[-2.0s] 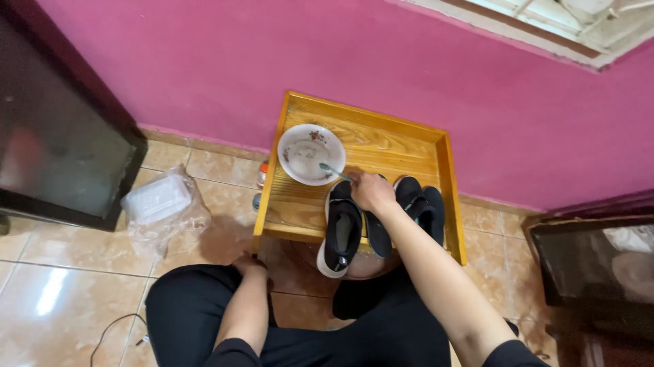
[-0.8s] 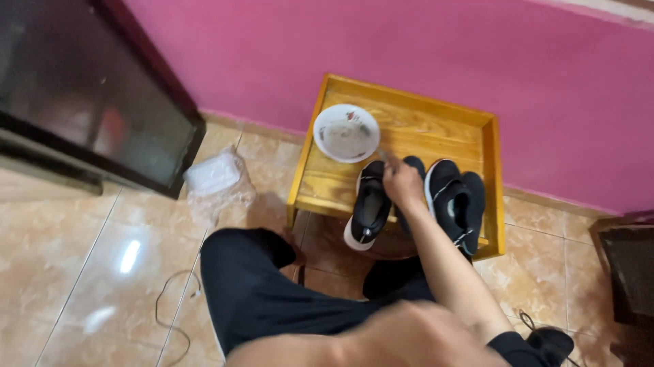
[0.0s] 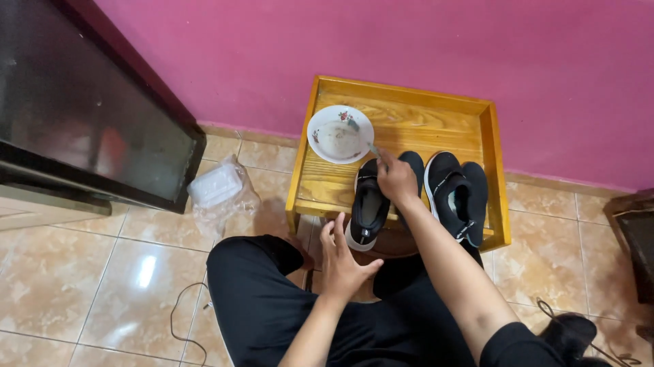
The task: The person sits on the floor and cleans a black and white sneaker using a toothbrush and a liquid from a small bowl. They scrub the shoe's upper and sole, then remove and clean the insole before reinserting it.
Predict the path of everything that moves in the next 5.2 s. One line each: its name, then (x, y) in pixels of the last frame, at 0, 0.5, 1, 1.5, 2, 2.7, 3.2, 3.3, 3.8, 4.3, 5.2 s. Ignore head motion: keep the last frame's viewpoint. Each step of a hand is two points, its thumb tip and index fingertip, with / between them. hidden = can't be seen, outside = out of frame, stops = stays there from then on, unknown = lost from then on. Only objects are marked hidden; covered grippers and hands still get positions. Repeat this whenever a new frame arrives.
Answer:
black and white sneaker: (369, 204) (356, 193) (355, 218) (371, 234) (379, 237) (377, 231) (376, 228) (369, 227) (309, 219) (277, 201) (306, 202)
teal toothbrush: (371, 147) (401, 180) (354, 262) (384, 274) (402, 268) (384, 293) (385, 290) (382, 289) (395, 214) (368, 156) (381, 158)
left hand: (380, 261)/(344, 210) (366, 232)/(331, 196) (350, 265)/(316, 220) (371, 294)/(329, 231) (374, 300)/(332, 231) (370, 295)/(331, 232) (364, 297)/(334, 237) (358, 293)/(330, 235) (306, 268)/(275, 226) (284, 248)/(256, 221) (308, 242)/(281, 208)
right hand: (379, 162)/(378, 152) (410, 201)/(399, 187) (381, 287)/(372, 269) (405, 305)/(391, 289) (421, 310)/(410, 290) (414, 323)/(401, 305) (413, 318)/(400, 302) (413, 316)/(398, 301) (403, 239)/(400, 218) (374, 169)/(373, 159) (390, 172)/(385, 158)

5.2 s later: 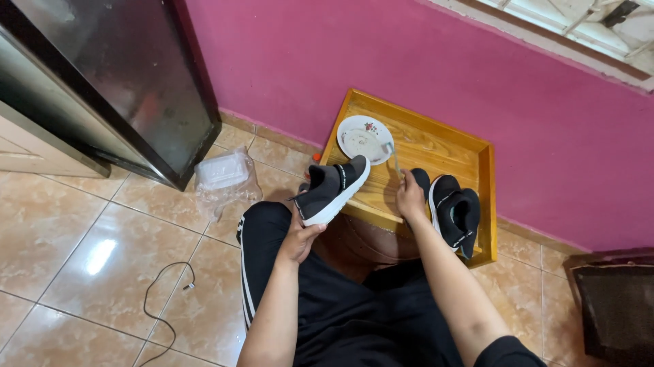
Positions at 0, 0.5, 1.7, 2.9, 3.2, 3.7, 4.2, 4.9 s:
black and white sneaker: (332, 191) (338, 193) (397, 210) (411, 217) (414, 218) (409, 217) (397, 208) (312, 180)
teal toothbrush: (398, 168) (401, 173) (395, 257) (413, 267) (416, 267) (438, 252) (397, 258) (395, 169)
left hand: (329, 226)/(306, 193) (333, 229)/(310, 192) (383, 261)/(361, 208) (388, 274)/(375, 218) (388, 276)/(376, 220) (387, 274)/(372, 216) (376, 267)/(356, 210) (315, 231)/(282, 191)
right hand: (404, 182)/(401, 170) (407, 189)/(403, 180) (419, 282)/(417, 268) (442, 300)/(436, 285) (441, 302)/(436, 286) (450, 294)/(447, 276) (423, 287)/(418, 273) (403, 176)/(399, 171)

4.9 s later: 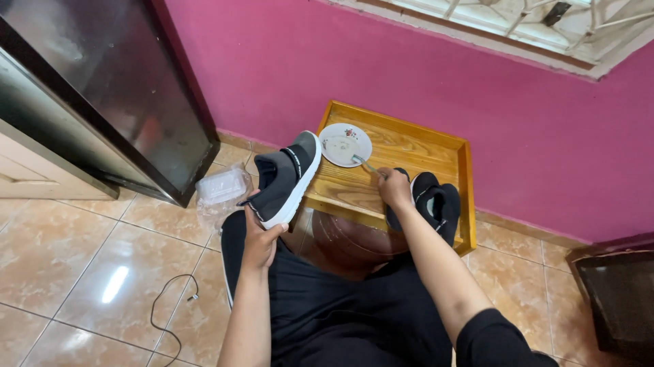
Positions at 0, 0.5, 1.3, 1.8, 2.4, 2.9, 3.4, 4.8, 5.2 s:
black and white sneaker: (286, 179) (289, 188) (313, 188) (324, 190) (336, 197) (334, 194) (333, 193) (342, 191) (344, 192)
teal toothbrush: (373, 170) (364, 160) (367, 164) (380, 185) (339, 232) (336, 237) (342, 239) (361, 240) (367, 238)
left hand: (291, 226)/(260, 191) (295, 228)/(267, 196) (313, 230)/(288, 191) (323, 235)/(297, 194) (346, 236)/(313, 197) (348, 239)/(314, 199) (347, 237)/(312, 200) (347, 242)/(316, 199) (347, 243)/(317, 198)
right hand: (380, 176)/(377, 171) (368, 165)/(364, 162) (371, 179)/(366, 171) (391, 213)/(387, 197) (366, 262)/(354, 243) (365, 262)/(353, 251) (369, 263)/(357, 253) (389, 262)/(379, 248) (393, 261)/(381, 249)

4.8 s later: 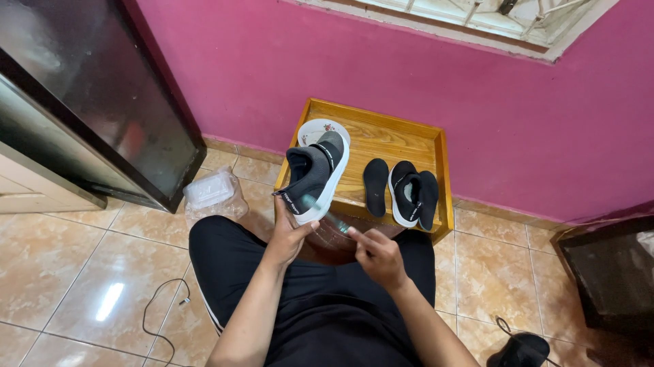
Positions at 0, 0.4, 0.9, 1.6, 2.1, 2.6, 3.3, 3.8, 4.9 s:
black and white sneaker: (313, 175) (315, 176) (315, 175) (326, 201) (316, 212) (311, 213) (279, 199) (275, 194) (289, 202)
teal toothbrush: (334, 220) (339, 218) (333, 224) (347, 206) (340, 213) (340, 213) (347, 164) (343, 148) (336, 197)
left hand: (321, 224)/(289, 185) (321, 224)/(290, 184) (319, 223)/(288, 183) (311, 237)/(305, 188) (302, 241)/(306, 193) (293, 241)/(304, 193) (265, 231)/(265, 182) (269, 226)/(263, 184) (282, 232)/(279, 188)
right hand: (362, 240)/(351, 227) (365, 238)/(351, 226) (363, 241)/(350, 231) (373, 228)/(367, 225) (372, 228)/(362, 227) (370, 226)/(362, 225) (355, 171)/(352, 166) (347, 154)/(345, 152) (357, 219)/(348, 204)

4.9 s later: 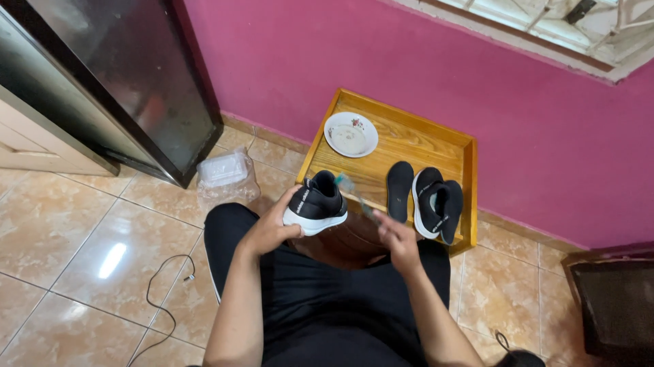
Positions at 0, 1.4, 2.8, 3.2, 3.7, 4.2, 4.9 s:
black and white sneaker: (316, 205) (332, 219) (338, 183) (347, 184) (344, 182) (341, 181) (358, 184)
teal toothbrush: (362, 203) (351, 239) (369, 205) (352, 235) (356, 241) (375, 224) (375, 221)
left hand: (306, 236)/(306, 188) (320, 248)/(326, 197) (346, 230)/(316, 186) (342, 235)/(321, 193) (343, 236)/(320, 186) (338, 234)/(316, 190) (350, 237)/(320, 188)
right hand: (381, 229)/(373, 212) (383, 255)/(367, 246) (381, 244)/(375, 229) (383, 256)/(374, 246) (391, 258)/(379, 249) (405, 248)/(391, 239) (394, 253)/(388, 236)

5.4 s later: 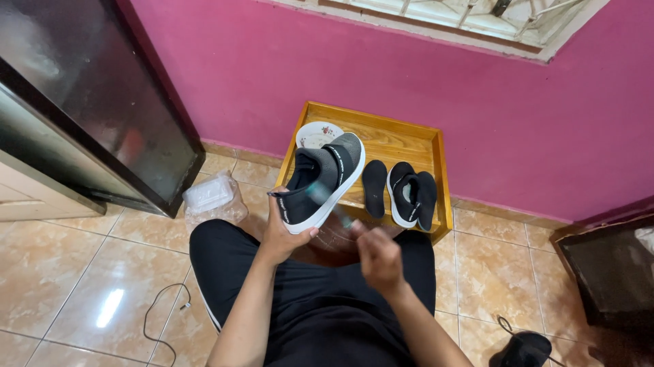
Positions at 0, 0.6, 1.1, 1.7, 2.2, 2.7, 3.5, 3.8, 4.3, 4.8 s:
teal toothbrush: (338, 212) (334, 219) (340, 213) (349, 204) (343, 209) (332, 216) (351, 205) (350, 204) (339, 214) (338, 216)
left hand: (320, 231)/(289, 193) (303, 224)/(281, 185) (311, 225)/(288, 184) (314, 227)/(291, 191) (309, 227)/(290, 189) (312, 226)/(290, 190) (306, 232)/(286, 182) (308, 231)/(289, 178) (317, 229)/(298, 184) (314, 232)/(300, 189)

